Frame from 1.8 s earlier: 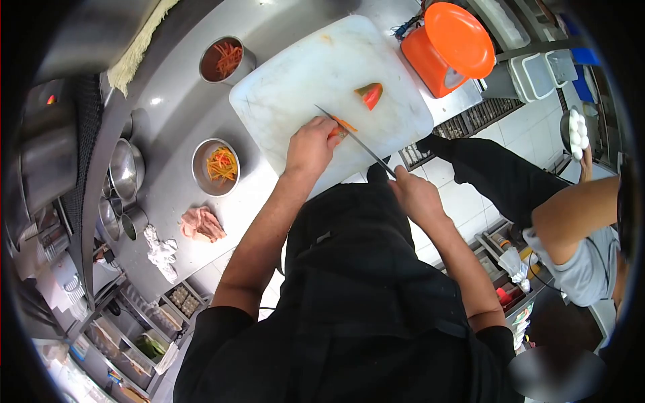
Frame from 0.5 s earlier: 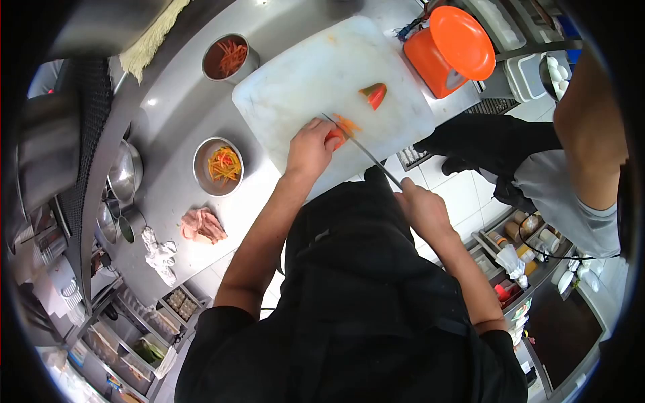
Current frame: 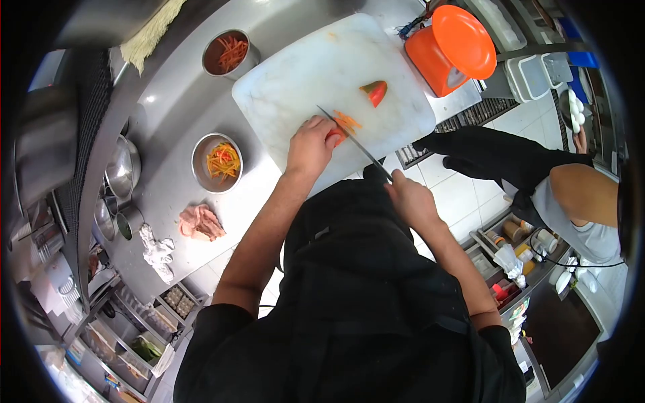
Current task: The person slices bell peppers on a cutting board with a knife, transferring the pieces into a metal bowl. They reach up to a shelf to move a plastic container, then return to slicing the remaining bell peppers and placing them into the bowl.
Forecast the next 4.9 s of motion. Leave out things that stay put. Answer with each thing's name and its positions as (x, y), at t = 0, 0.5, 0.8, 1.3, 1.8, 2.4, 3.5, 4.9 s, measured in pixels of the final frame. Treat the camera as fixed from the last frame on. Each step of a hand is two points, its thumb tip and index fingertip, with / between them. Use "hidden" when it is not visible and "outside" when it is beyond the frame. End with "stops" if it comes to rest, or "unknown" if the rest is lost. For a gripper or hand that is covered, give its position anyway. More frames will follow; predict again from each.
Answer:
yellow-handled chef's knife: (366, 152) (364, 154) (363, 154) (364, 163) (359, 158) (357, 161) (352, 163) (386, 156)
red and green bell pepper piece: (375, 93) (375, 93) (375, 93) (375, 93) (375, 93) (375, 93) (375, 93) (336, 115)
left hand: (333, 137)/(333, 129) (332, 138)/(332, 132) (332, 139)/(332, 134) (332, 142)/(331, 136) (329, 144)/(329, 138) (327, 145)/(326, 140) (325, 146)/(322, 144) (323, 114)/(342, 103)
right hand: (389, 188)/(399, 186) (388, 192)/(398, 189) (386, 192)/(396, 188) (385, 198)/(396, 196) (381, 196)/(394, 193) (377, 198)/(389, 196) (373, 199)/(384, 194) (400, 191)/(411, 193)

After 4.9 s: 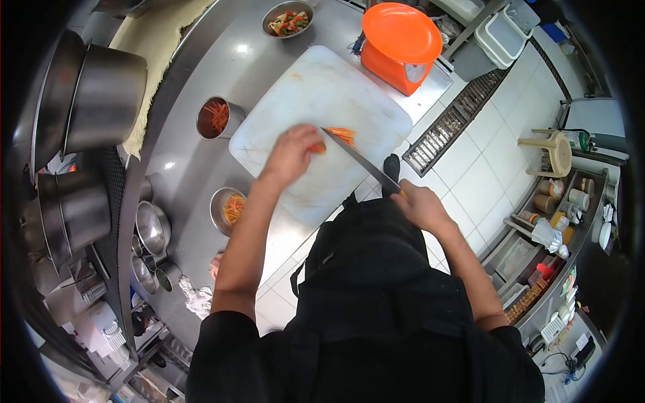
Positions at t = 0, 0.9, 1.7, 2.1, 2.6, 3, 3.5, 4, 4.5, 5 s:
yellow-handled chef's knife: (371, 168) (355, 172) (347, 171) (343, 170) (339, 170) (339, 170) (336, 170) (335, 170) (335, 170) (341, 178)
red and green bell pepper piece: (315, 146) (314, 155) (314, 157) (313, 159) (313, 159) (310, 160) stops
left hand: (303, 148)/(316, 134) (310, 154)/(307, 145) (310, 156)/(307, 148) (309, 156)/(305, 151) (310, 161)/(306, 153) (310, 163)/(305, 152) (310, 164)/(304, 155) stops
right hand: (394, 197)/(405, 196) (381, 202)/(393, 199) (372, 200)/(381, 195) unknown

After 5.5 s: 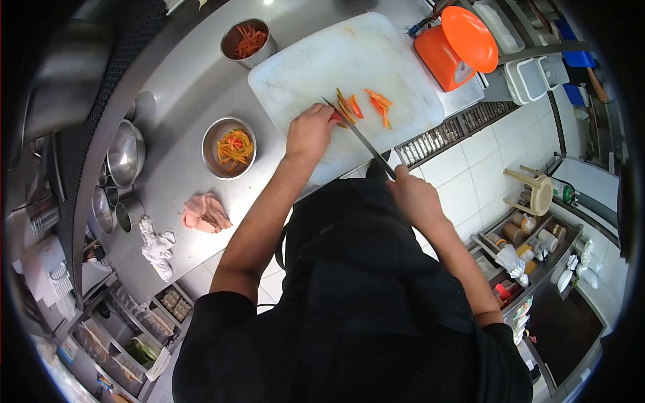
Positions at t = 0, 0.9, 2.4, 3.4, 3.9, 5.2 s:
yellow-handled chef's knife: (370, 147) (365, 144) (367, 151) (387, 146) (388, 150) (402, 158)
left hand: (334, 121)/(333, 114) (330, 122)/(330, 114) (333, 121)/(333, 117) (359, 143)/(360, 122) (360, 135)/(361, 114) (373, 108)/(350, 99)
right hand: (388, 182)/(400, 179) (384, 177)/(395, 173) (380, 177)/(391, 173) (399, 182)/(413, 171) (399, 184)/(411, 171) (409, 188)/(408, 195)

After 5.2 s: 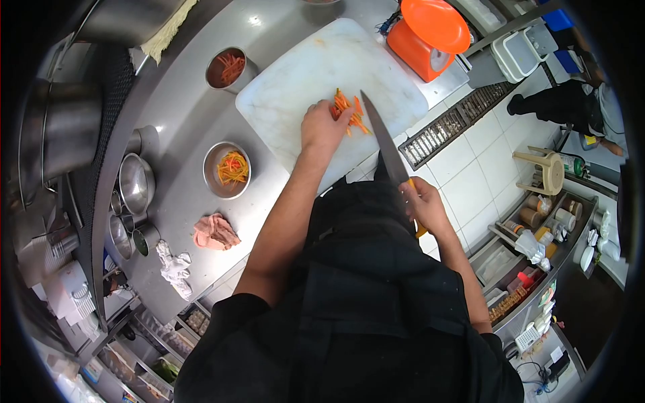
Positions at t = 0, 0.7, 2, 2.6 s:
yellow-handled chef's knife: (390, 156) (371, 159) (277, 69) (354, 104)
bunch of bell pepper strips: (349, 111) (342, 102) (225, 164) (225, 164)
left hand: (352, 112)/(330, 108) (345, 109)/(336, 101) (215, 61)/(199, 58) (202, 113)/(178, 111)
right hand: (401, 185)/(401, 192) (381, 180)/(384, 190) (293, 90)/(308, 86) (379, 138)/(385, 130)

